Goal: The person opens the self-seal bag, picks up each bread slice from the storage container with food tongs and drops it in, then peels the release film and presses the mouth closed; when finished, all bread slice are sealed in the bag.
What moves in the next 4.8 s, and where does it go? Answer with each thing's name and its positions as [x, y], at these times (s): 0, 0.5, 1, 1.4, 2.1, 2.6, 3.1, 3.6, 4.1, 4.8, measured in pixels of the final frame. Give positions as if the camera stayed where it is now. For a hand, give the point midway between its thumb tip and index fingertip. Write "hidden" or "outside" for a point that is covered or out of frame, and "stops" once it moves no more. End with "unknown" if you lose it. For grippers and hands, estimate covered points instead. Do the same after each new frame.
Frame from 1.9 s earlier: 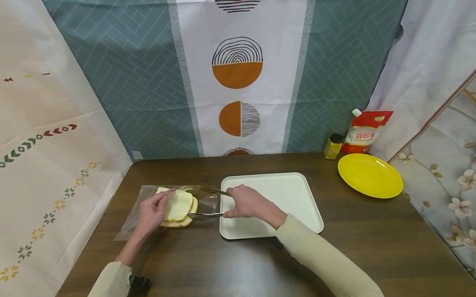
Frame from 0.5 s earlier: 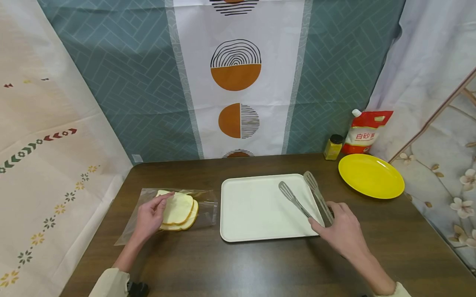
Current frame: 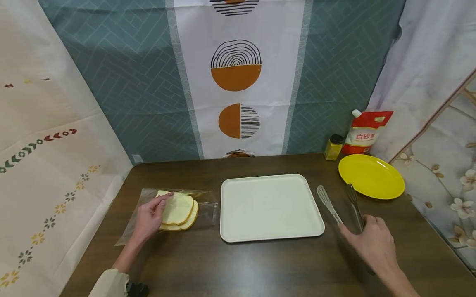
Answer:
metal food tongs: [348, 219] [348, 225] [348, 226] stops
right hand: [350, 224] [351, 227] [349, 230] [347, 230] [347, 232] [346, 225] [263, 250] [192, 246] [194, 224] [190, 223]

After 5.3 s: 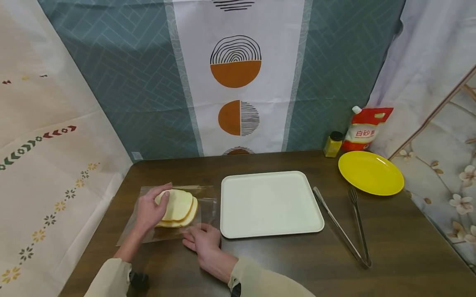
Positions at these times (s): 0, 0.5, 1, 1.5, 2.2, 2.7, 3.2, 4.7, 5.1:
clear self-seal bag with bread slices: [173, 211] [173, 212] [177, 211] [177, 211] [177, 211] [177, 211] [172, 212] [231, 241] [258, 239]
left hand: [167, 190] [188, 178] [201, 189] [200, 190] [201, 192] [200, 188] [194, 180] [189, 214] [206, 214]
right hand: [189, 228] [188, 230] [189, 231] [189, 231] [189, 231] [189, 231] [192, 232] [278, 223] [309, 211]

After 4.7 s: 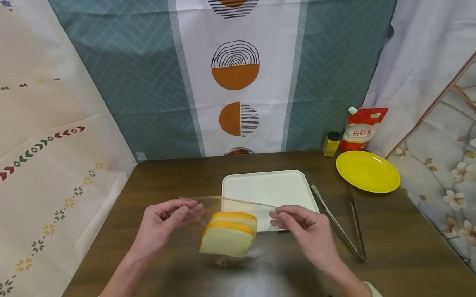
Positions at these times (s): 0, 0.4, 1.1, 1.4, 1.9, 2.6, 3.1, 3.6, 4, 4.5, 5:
clear self-seal bag with bread slices: [230, 231] [255, 228] [264, 231] [264, 233] [268, 239] stops
left hand: [191, 206] [207, 205] [216, 207] [217, 214] [220, 215] [228, 212] [228, 211] [230, 211] [232, 211] [233, 214] [235, 214]
right hand: [274, 215] [303, 202] [311, 205] [312, 212] [311, 212] [316, 211] [309, 200] [230, 204] [228, 206] [230, 209] [234, 203]

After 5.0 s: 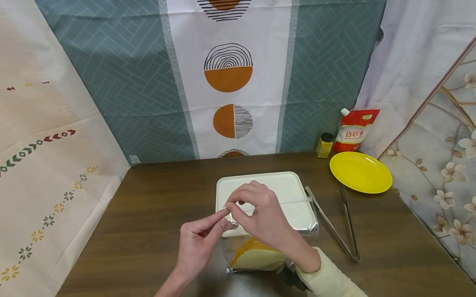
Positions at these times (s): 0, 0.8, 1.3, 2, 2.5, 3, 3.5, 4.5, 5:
thin release film strip: [266, 202] [263, 201] [271, 196] [294, 185] [331, 177] [349, 180] [349, 210] [315, 259] [313, 261]
left hand: [227, 217] [222, 214] [221, 213] stops
right hand: [226, 206] [249, 181] [274, 166] [332, 153] [376, 151] [414, 153] [387, 174] [323, 228] [325, 227]

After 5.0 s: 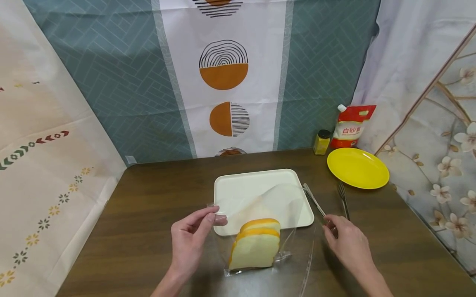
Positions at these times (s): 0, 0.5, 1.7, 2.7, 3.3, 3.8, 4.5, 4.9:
right hand: [323, 224] [299, 204] [300, 200] [303, 207] [304, 212] [306, 214] [303, 212] [301, 213]

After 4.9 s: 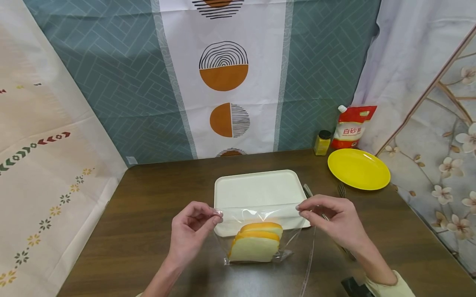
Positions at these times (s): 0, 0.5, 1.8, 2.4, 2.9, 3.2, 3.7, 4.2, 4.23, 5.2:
left hand: [215, 218] [213, 215] [220, 219] [220, 218] [221, 216] [225, 218] [226, 222] [227, 226] [226, 226] [221, 225]
right hand: [300, 214] [300, 213] [299, 206] [302, 206] [298, 206] [269, 208] [235, 223] [248, 223] [249, 223] [272, 220]

